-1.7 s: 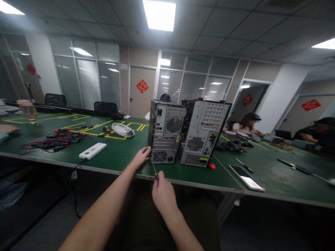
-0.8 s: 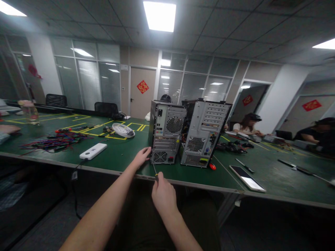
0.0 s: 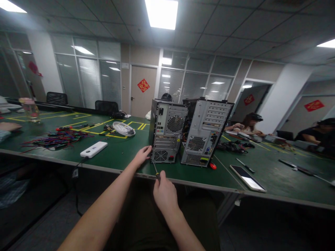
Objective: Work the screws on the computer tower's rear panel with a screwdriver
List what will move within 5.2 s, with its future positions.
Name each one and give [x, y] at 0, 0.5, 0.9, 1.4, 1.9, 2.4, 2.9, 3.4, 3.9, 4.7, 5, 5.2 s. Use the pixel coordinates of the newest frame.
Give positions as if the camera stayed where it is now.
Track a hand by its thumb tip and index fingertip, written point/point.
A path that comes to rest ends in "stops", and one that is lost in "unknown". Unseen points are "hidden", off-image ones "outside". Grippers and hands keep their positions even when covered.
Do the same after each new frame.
right hand: [158, 181]/[157, 179] [157, 175]/[161, 181] [156, 178]/[158, 180] [156, 177]/[159, 181] [158, 174]/[159, 181] [158, 181]/[157, 177] [159, 174]/[159, 181] [158, 180]/[158, 179] [156, 177]/[160, 182] [158, 174]/[160, 181] [159, 182]/[157, 179] [155, 177]/[160, 182]

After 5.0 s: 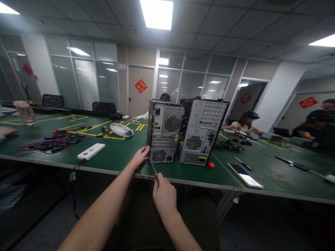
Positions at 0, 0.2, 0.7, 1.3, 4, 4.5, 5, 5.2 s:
right hand: [158, 183]/[156, 180] [154, 177]/[158, 182] [158, 176]/[159, 181] [159, 182]/[156, 181] [156, 187]/[158, 181] [158, 184]/[157, 176] [157, 180]/[159, 179] [155, 185]/[158, 180]

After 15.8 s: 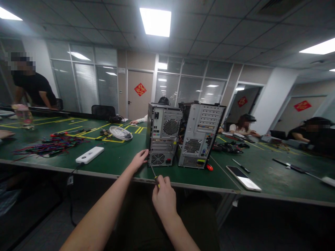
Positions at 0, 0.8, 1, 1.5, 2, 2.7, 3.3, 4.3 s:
right hand: [157, 187]/[155, 183] [158, 188]/[154, 183] [156, 187]/[155, 183] [155, 188]/[155, 184] [157, 179]/[158, 184] [156, 180]/[158, 184] [154, 181]/[157, 183] [156, 188]/[155, 185]

